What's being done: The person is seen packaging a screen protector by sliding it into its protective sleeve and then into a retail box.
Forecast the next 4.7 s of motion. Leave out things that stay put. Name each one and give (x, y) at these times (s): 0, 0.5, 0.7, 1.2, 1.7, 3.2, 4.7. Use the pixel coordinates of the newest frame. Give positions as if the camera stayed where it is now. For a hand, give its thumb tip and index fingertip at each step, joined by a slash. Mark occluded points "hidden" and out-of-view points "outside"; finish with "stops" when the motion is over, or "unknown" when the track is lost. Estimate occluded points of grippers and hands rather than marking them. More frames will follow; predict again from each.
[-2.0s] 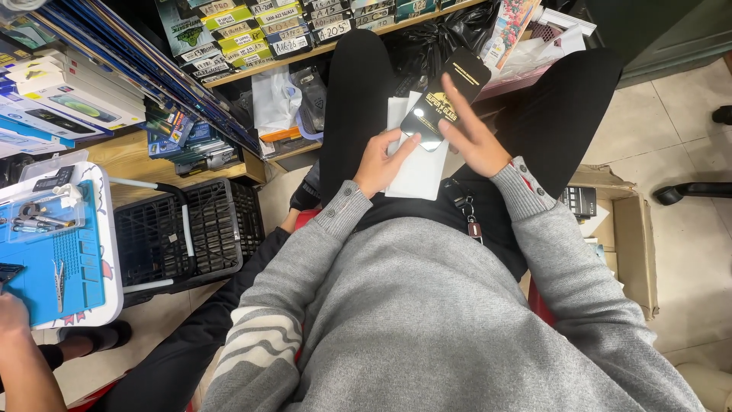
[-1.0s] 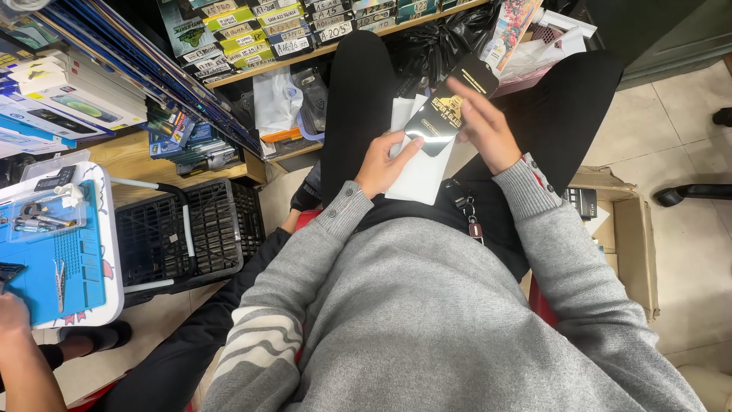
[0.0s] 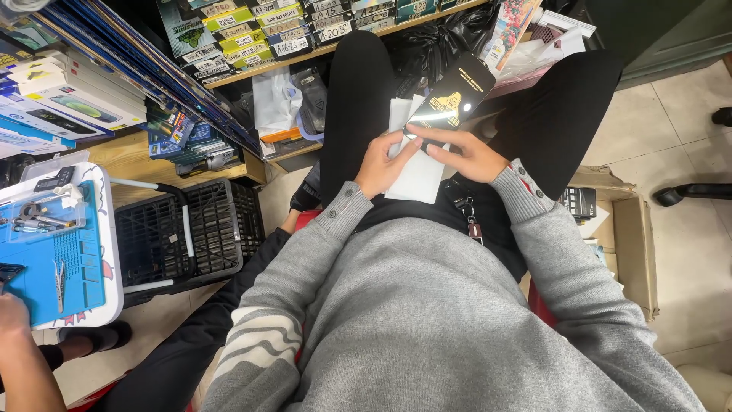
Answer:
black screen protector with gold logo: (450, 101) (450, 108) (450, 106) (436, 88) (446, 98) (445, 99) (452, 108)
left hand: (426, 136)/(426, 147) (423, 144)/(423, 151) (421, 140)/(399, 160) (412, 131)/(414, 135) (423, 135)/(423, 140) (422, 136)/(424, 142) (422, 142)/(409, 159)
right hand: (425, 146)/(407, 127) (484, 87)/(477, 57) (475, 92)/(481, 57) (429, 140)/(410, 123) (483, 90)/(464, 73) (483, 91)/(472, 70) (474, 93)/(487, 55)

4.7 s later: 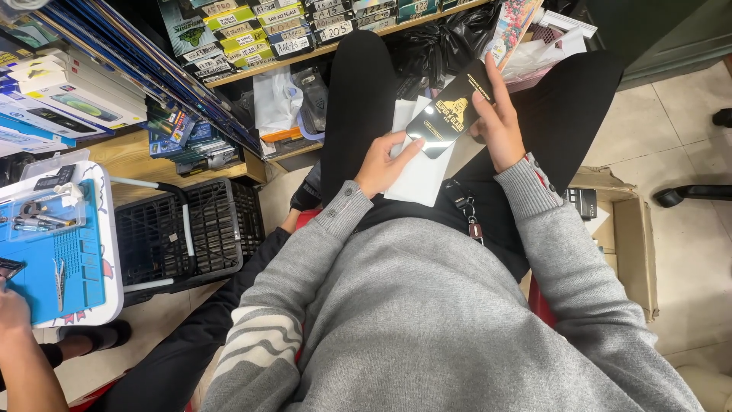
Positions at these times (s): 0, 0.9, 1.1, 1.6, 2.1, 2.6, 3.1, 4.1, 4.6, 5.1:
black screen protector with gold logo: (452, 108) (453, 104) (453, 105) (451, 103) (441, 93) (446, 98) (454, 99) (496, 71) (495, 72) (465, 93)
left hand: (422, 141)/(409, 159) (420, 140)/(422, 145) (423, 140)/(425, 144) (420, 138)/(424, 148) (413, 133)/(414, 138) (421, 133)/(422, 141) (422, 138)/(422, 145) (431, 138)/(427, 138) stops
right hand: (474, 93)/(487, 54) (433, 140)/(416, 123) (465, 102)/(449, 83) (462, 106)/(475, 61) (426, 152)/(409, 123) (480, 92)/(463, 78) (455, 113)/(451, 100) (493, 81)/(497, 66) (490, 89)/(497, 72) (464, 104)/(460, 97)

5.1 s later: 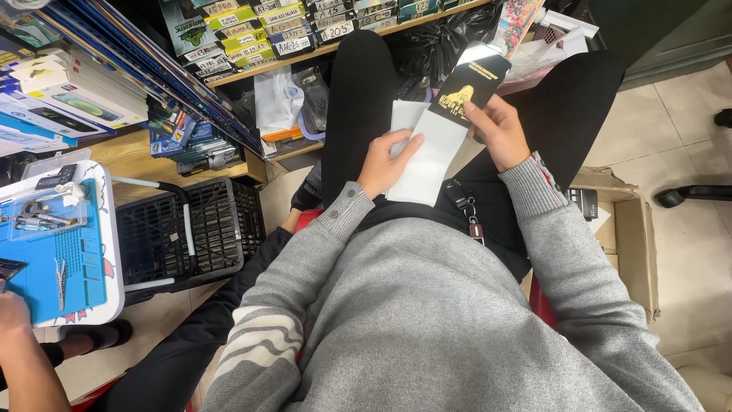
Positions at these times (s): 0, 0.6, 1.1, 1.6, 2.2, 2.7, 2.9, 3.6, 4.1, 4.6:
black screen protector with gold logo: (465, 94) (445, 106) (434, 107) hidden hidden hidden hidden hidden hidden hidden
white protective sleeve: (428, 158) (425, 156) (420, 154) (429, 150) (439, 146) (542, 88) (679, 135) (587, 278) (589, 276) (582, 277)
stack of white sleeves: (405, 147) (403, 147) (399, 147) (401, 147) (404, 148) (412, 147) (413, 146) (422, 146) stops
right hand: (464, 105)/(460, 99) (458, 114)/(477, 67) (447, 131)/(453, 93) (451, 123)/(454, 97) (450, 119)/(453, 93) (545, 101)/(554, 84) (670, 148)/(682, 140) (583, 285)/(580, 291) (583, 281)/(578, 290) (576, 282)/(571, 289)

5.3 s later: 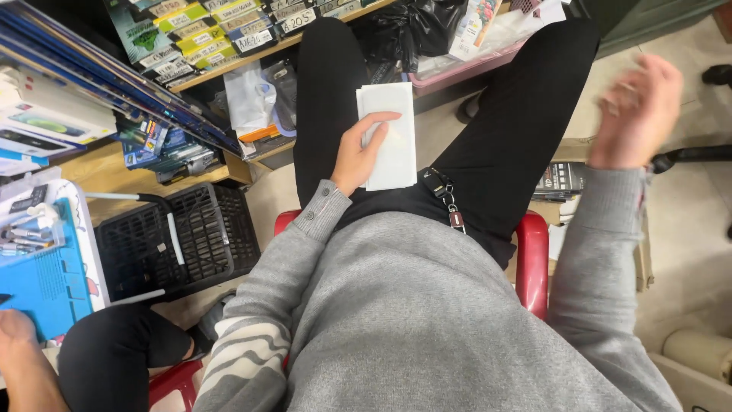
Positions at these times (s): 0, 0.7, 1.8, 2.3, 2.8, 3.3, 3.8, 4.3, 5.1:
white protective sleeve: (388, 135) (397, 140) (407, 143) (409, 143) (405, 139) (401, 137) (394, 148) (388, 145) (385, 142)
black screen protector with gold logo: hidden hidden hidden hidden (432, 79) (491, 49) (423, 90) (412, 84) (410, 82)
left hand: (384, 126)/(399, 120) (393, 130)/(384, 98) (407, 139)/(399, 126) (411, 141)/(406, 136) (404, 135)/(401, 142) (395, 132)/(398, 123) (394, 133)/(401, 128) (384, 125)/(391, 121) (386, 116)/(392, 120)
right hand: (638, 72)/(636, 66) (421, 96)/(422, 89) (431, 92)/(424, 94) (429, 95)/(425, 95) (429, 85)/(425, 86) (517, 44)/(506, 37) (438, 81)/(429, 77) (424, 93)/(426, 50) (424, 99)/(403, 95)

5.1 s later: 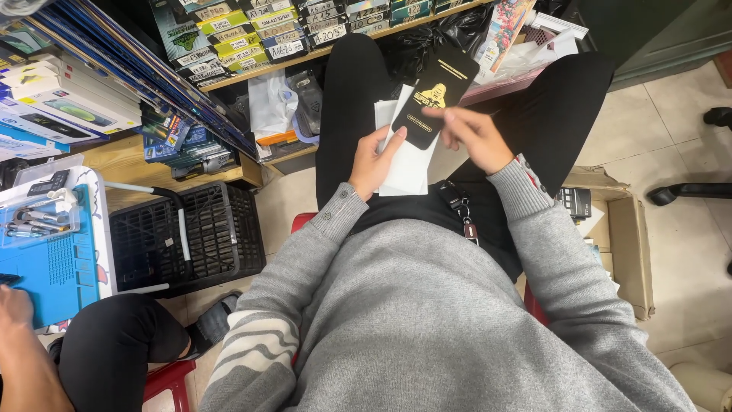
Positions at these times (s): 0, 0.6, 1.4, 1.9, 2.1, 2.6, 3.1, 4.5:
black screen protector with gold logo: (436, 97) (439, 103) (446, 112) (440, 102) (441, 104) (444, 109) (435, 97) (430, 91)
left hand: (411, 127)/(415, 132) (407, 135)/(415, 137) (413, 140)/(418, 148) (409, 136)/(413, 134) (410, 136)/(415, 135) (414, 139)/(419, 139) (404, 132)/(412, 132) (404, 126)/(411, 129)
right hand: (447, 114)/(427, 110) (432, 131)/(426, 94) (470, 91)/(480, 57) (416, 145)/(402, 115) (426, 138)/(409, 123) (466, 94)/(476, 55) (419, 155)/(404, 127) (422, 152)/(407, 137)

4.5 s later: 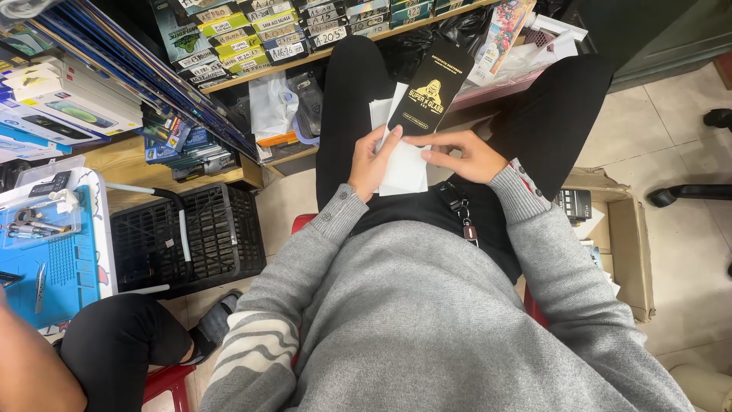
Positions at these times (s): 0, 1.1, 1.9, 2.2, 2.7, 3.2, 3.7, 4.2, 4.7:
white protective sleeve: (405, 150) (412, 159) (413, 160) (413, 160) (407, 153) (409, 156) (414, 158) (409, 159) (420, 156)
black screen protector with gold logo: (430, 93) (444, 109) (448, 109) (447, 110) (433, 97) (440, 103) (448, 106) (446, 115) (491, 79)
left hand: (404, 127)/(411, 130) (411, 139)/(419, 141) (413, 140)/(417, 137) (414, 141)/(418, 139) (406, 130)/(411, 129) (413, 134)/(418, 133) (420, 140)/(423, 138) (411, 133)/(418, 133) (419, 141)/(421, 138)
right hand: (422, 153)/(407, 138) (458, 104)/(470, 62) (448, 109)/(433, 93) (475, 97)/(484, 64) (419, 149)/(406, 113) (456, 111)/(437, 104) (456, 103)/(463, 80) (446, 115)/(446, 110) (492, 83)/(496, 76)

